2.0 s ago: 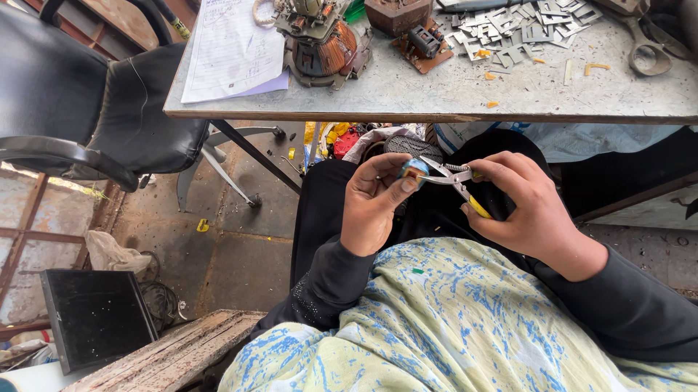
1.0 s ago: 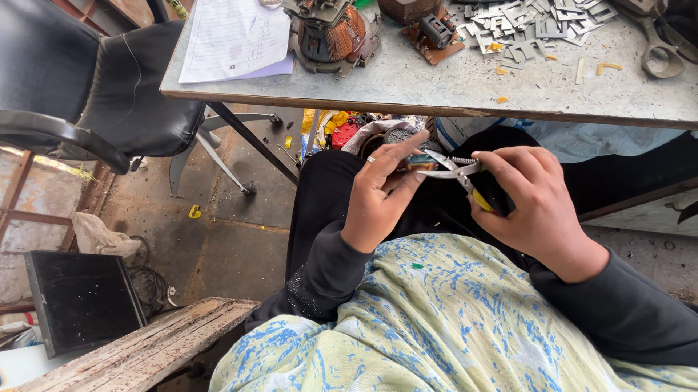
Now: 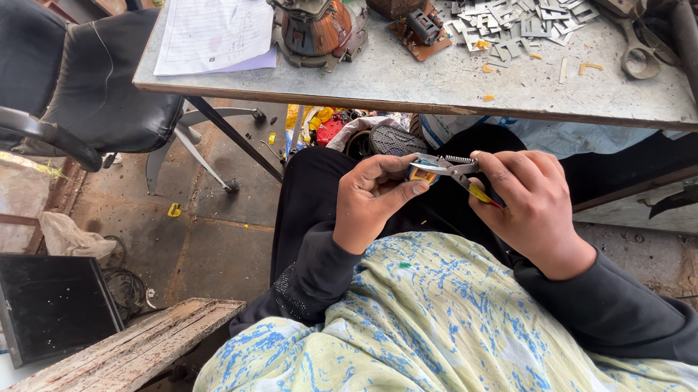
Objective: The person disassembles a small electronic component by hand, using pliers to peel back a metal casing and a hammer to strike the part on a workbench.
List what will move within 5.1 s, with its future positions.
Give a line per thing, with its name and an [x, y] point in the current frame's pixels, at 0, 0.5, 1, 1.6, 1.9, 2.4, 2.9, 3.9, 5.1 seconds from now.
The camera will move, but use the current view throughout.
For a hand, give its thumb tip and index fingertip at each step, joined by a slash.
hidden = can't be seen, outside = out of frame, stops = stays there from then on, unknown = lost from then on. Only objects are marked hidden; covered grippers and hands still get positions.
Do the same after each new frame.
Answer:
small blue and orange transformer coil: [423, 172] [423, 167] [402, 158] [421, 173] [411, 162] [420, 168] [417, 162] [414, 164] [421, 167]
left hand: [418, 188]/[415, 163] [414, 176]/[416, 153] [394, 162]/[397, 142] [416, 180]/[418, 158] [409, 172]/[409, 149] [417, 182]/[413, 158] [410, 168]/[413, 144] [404, 173]/[414, 153] [400, 166]/[418, 148]
right hand: [474, 191]/[474, 156] [465, 203]/[465, 169] [467, 197]/[470, 154] [467, 201]/[466, 167] [468, 201]/[468, 160] [470, 195]/[474, 164] [462, 204]/[463, 177] [472, 194]/[476, 156] [471, 195]/[473, 158]

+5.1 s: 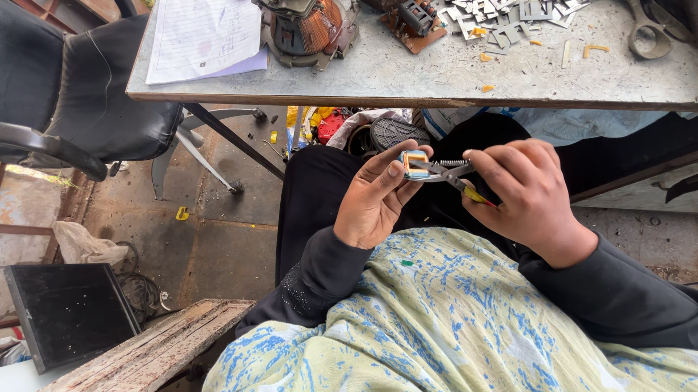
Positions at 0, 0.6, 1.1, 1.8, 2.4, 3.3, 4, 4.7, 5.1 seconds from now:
small blue and orange transformer coil: [414, 164] [421, 162] [399, 165] [440, 182] [416, 161] [432, 168] [431, 166] [429, 168] [434, 164]
pliers with yellow and red handles: [455, 176] [473, 175] [485, 181] [473, 189] [482, 169] [472, 181] [466, 185] [470, 184] [474, 185]
left hand: [393, 165]/[411, 145] [398, 160]/[417, 142] [391, 176]/[397, 152] [442, 179]/[447, 162] [423, 169]/[428, 134] [410, 154]/[442, 146] stops
right hand: [467, 191]/[468, 154] [463, 206]/[470, 167] [489, 211]/[503, 159] [480, 226]/[491, 172] [505, 223]/[511, 148] [498, 201]/[492, 152] [493, 206]/[484, 164] [493, 199]/[486, 163] [483, 214]/[477, 178]

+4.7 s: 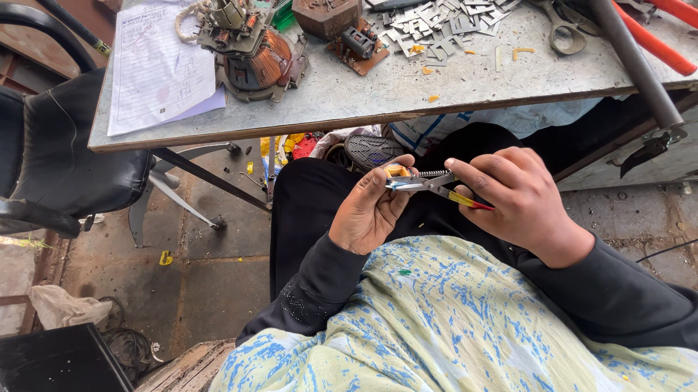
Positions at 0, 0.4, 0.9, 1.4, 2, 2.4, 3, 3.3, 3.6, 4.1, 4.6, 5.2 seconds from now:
left hand: [376, 169]/[406, 160] [381, 169]/[405, 156] [370, 158]/[403, 154] [378, 165]/[393, 150] [374, 163]/[391, 150] [378, 164]/[390, 150] [403, 181]/[394, 148] [403, 181]/[393, 148] [401, 185]/[389, 161] [407, 192]/[394, 165] [403, 192]/[389, 170] [401, 188]/[387, 166]
right hand: [461, 196]/[447, 164] [455, 211]/[444, 178] [466, 198]/[454, 151] [466, 197]/[451, 154] [457, 203]/[446, 161] [451, 212]/[442, 169] [441, 211]/[438, 173] [435, 228]/[428, 184] [443, 218]/[440, 172] [446, 220]/[435, 184] [454, 217]/[441, 175] [454, 219]/[444, 182]

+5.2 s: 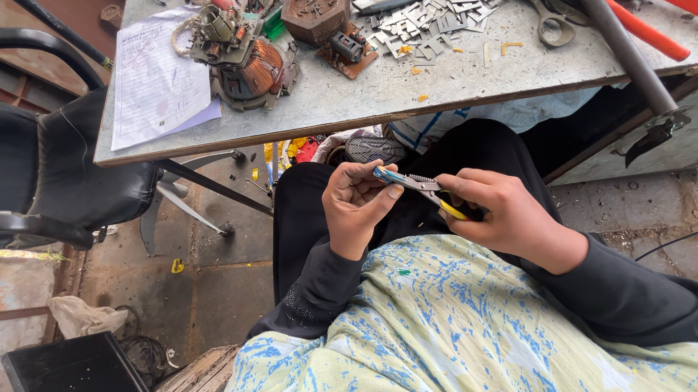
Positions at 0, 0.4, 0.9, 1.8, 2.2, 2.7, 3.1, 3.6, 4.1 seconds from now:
small blue and orange transformer coil: [386, 175] [388, 173] [401, 182] [388, 177] [388, 174] [399, 176] [398, 176] [394, 183] [384, 185]
right hand: [449, 218]/[437, 181] [439, 217]/[432, 175] [445, 221]/[430, 186] [448, 208]/[440, 170] [450, 208]/[441, 168] [445, 208]/[440, 169] [440, 212]/[436, 175] [441, 218]/[434, 183] [442, 213]/[434, 173]

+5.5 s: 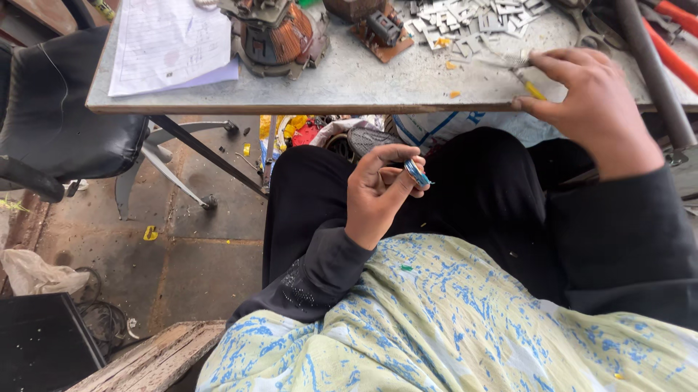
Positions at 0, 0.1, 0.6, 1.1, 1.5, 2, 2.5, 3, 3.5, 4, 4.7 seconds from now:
small blue and orange transformer coil: [417, 175] [417, 175] [427, 184] [424, 190] [427, 188] [434, 197] [420, 186] [424, 189] [421, 192] [398, 182] hidden
pliers with yellow and red handles: [517, 65] [516, 76] [519, 74] [519, 74] [519, 74] [519, 74] [519, 74] [571, 79] [582, 75] [592, 87] [512, 139]
left hand: [413, 174]/[413, 154] [415, 173]/[415, 156] [424, 183]/[424, 171] [419, 188]/[416, 180] [426, 189]/[427, 176] [432, 194]/[440, 173] [413, 179]/[434, 161] [411, 181]/[431, 168] [413, 190]/[421, 178] [411, 180]/[408, 150] [408, 189]/[422, 203]
right hand: [520, 101]/[537, 60] [511, 96]/[531, 59] [440, 194]/[440, 180] [446, 189]/[449, 180] [442, 202]/[444, 184] [452, 183]/[452, 180] [512, 139]/[540, 87] [581, 109]/[583, 100] [574, 110]/[579, 98] [542, 142]/[546, 126] [485, 209]/[445, 145]

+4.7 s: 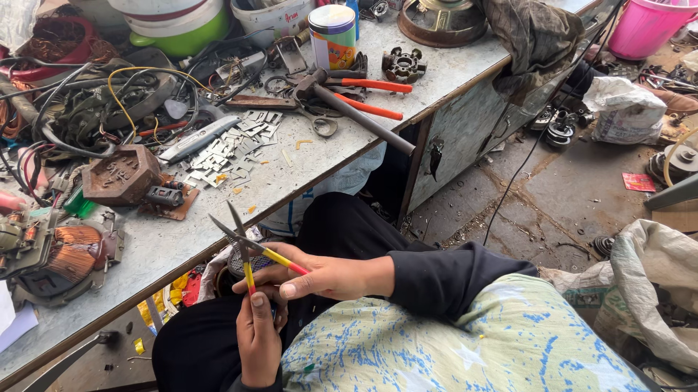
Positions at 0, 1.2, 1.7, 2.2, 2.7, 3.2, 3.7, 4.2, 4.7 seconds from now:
pliers with yellow and red handles: [248, 246] [201, 305] [194, 325] [195, 326] [200, 325] [200, 320] [202, 319] [213, 312] [208, 313]
left hand: [255, 295]/[280, 294] [213, 304]/[202, 285] [209, 305]/[197, 291] [219, 301]/[202, 297] [219, 302]/[205, 296] [215, 297]/[207, 288] [224, 297]/[208, 292] [225, 300]/[210, 298] [221, 307]/[202, 301]
right hand: [287, 291]/[245, 253] [275, 316]/[237, 260] [276, 314]/[236, 269] [276, 309]/[239, 271] [277, 301]/[244, 276] [276, 306]/[244, 277] [277, 310]/[242, 269] [280, 304]/[251, 269] [281, 295]/[246, 263]

